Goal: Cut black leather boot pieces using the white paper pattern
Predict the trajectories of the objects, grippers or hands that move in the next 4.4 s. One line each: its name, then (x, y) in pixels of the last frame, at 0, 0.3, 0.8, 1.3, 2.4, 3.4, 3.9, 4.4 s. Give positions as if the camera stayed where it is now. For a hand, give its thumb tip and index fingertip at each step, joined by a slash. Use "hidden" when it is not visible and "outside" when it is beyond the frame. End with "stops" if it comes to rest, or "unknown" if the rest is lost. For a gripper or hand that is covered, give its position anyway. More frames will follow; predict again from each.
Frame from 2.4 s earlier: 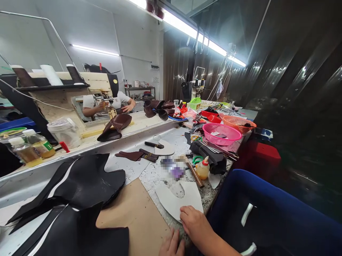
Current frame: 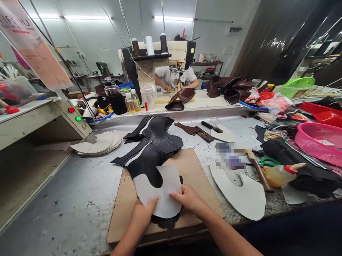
white U-shaped pattern piece: (162, 196) (164, 201) (164, 202) (160, 204) (159, 197) (160, 196) (161, 199) (167, 197)
black leather boot piece: (143, 162) (143, 162) (143, 162) (143, 162) (148, 163) (154, 158) (154, 159) (159, 159)
left hand: (158, 195)/(153, 195) (161, 196)/(157, 203) (159, 195)/(155, 201) (137, 188)/(136, 195) (169, 195)/(176, 183) (152, 185)/(153, 171) (133, 164)/(132, 163) (143, 169)/(142, 177)
right hand: (168, 193)/(166, 193) (169, 204)/(167, 199) (168, 204)/(167, 200) (169, 206)/(168, 203) (179, 179)/(179, 184) (157, 212)/(158, 190) (161, 222)/(155, 222) (151, 173)/(147, 175)

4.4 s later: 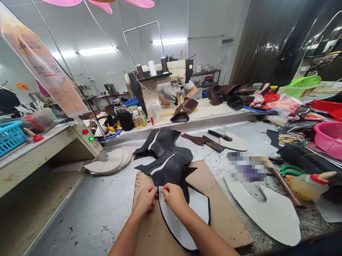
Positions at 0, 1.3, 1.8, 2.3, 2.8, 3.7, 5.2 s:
white U-shaped pattern piece: (185, 218) hidden hidden (202, 207) (255, 246) hidden hidden
black leather boot piece: (171, 174) hidden hidden (172, 191) (201, 225) (189, 233) (184, 235)
small hammer with wrapped head: (279, 178) (279, 178) (282, 166) (267, 157) (270, 165) (202, 206) (194, 210)
right hand: (165, 190)/(161, 193) (252, 213)/(250, 217) (297, 187)/(293, 183) (261, 154)/(266, 154) (259, 167)/(257, 175) (199, 209)/(199, 213) (190, 212)/(190, 217)

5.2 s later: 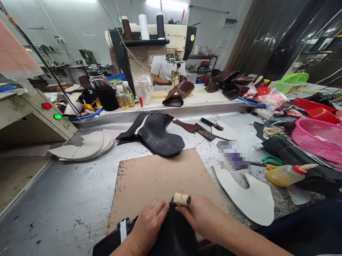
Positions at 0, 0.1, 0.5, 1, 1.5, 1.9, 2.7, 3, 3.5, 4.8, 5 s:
black leather boot piece: (172, 235) (172, 234) (171, 236) (166, 241) (161, 246) outside outside outside outside outside outside
small hammer with wrapped head: (182, 201) (186, 194) (184, 198) (174, 205) (169, 209) (162, 223) (131, 250) outside outside outside outside
left hand: (167, 210)/(171, 206) (167, 210)/(170, 208) (164, 215)/(168, 211) (159, 217)/(164, 213) (154, 225)/(157, 220) (144, 234)/(148, 228) (124, 255)/(132, 245) outside/(125, 243) outside/(119, 244) outside outside
right hand: (178, 205)/(178, 210) (178, 200)/(174, 201) (174, 202)/(170, 203) (172, 212)/(172, 217) (168, 210)/(165, 211) (163, 223)/(163, 225) (144, 239)/(144, 241) (132, 248)/(131, 252) (123, 250)/(122, 252) outside outside

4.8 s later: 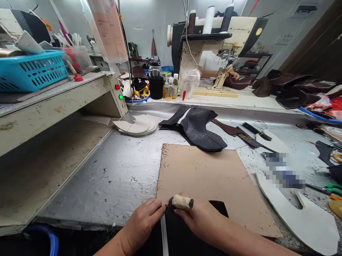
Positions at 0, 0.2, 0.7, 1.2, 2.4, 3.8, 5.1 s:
black leather boot piece: (179, 235) (179, 236) (177, 237) (178, 236) (190, 239) (194, 238) (115, 145)
small hammer with wrapped head: (182, 203) (178, 203) (178, 200) (178, 203) (185, 203) (204, 202) (251, 197)
left hand: (161, 213)/(169, 208) (162, 213)/(167, 210) (163, 212)/(165, 215) (157, 213)/(161, 207) (169, 218)/(173, 213) (165, 209)/(160, 211) (137, 164)/(141, 159)
right hand: (176, 207)/(177, 213) (174, 204)/(174, 209) (172, 206)/(171, 212) (171, 208)/(168, 213) (180, 206)/(182, 214) (196, 206)/(194, 209) (257, 202)/(247, 188)

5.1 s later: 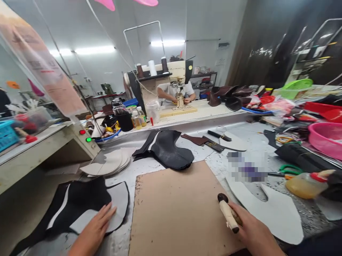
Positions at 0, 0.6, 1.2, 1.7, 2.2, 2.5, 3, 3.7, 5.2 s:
black leather boot piece: (80, 203) (91, 190) stops
black leather boot piece: (168, 149) (167, 145) (183, 198) (189, 238) (207, 249) (208, 248) (204, 247) (206, 246) outside
small hammer with wrapped head: (228, 213) (241, 211) (259, 207) (284, 227) (217, 207) (218, 208) (226, 231) (226, 227) (210, 214)
left hand: (110, 215)/(117, 206) (190, 154)/(191, 158) (221, 227)/(216, 208) (204, 212)/(203, 218) (200, 219)/(202, 217) (198, 219)/(203, 220) (198, 210)/(203, 216) (197, 218)/(200, 218) (197, 224)/(199, 226)

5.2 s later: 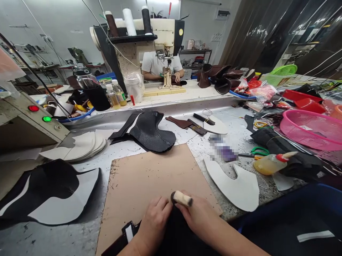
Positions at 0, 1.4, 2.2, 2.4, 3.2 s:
black leather boot piece: (175, 235) (175, 241) (160, 254) outside (172, 253)
small hammer with wrapped head: (182, 199) (184, 207) (168, 221) (166, 225) (183, 219)
left hand: (169, 208)/(172, 209) (165, 218)/(168, 219) (148, 231)/(155, 229) (144, 237)/(151, 236) (163, 221)/(165, 223)
right hand: (180, 202)/(177, 203) (178, 211)/(176, 212) (166, 223)/(163, 225) (163, 229)/(160, 229) (177, 221)/(174, 219)

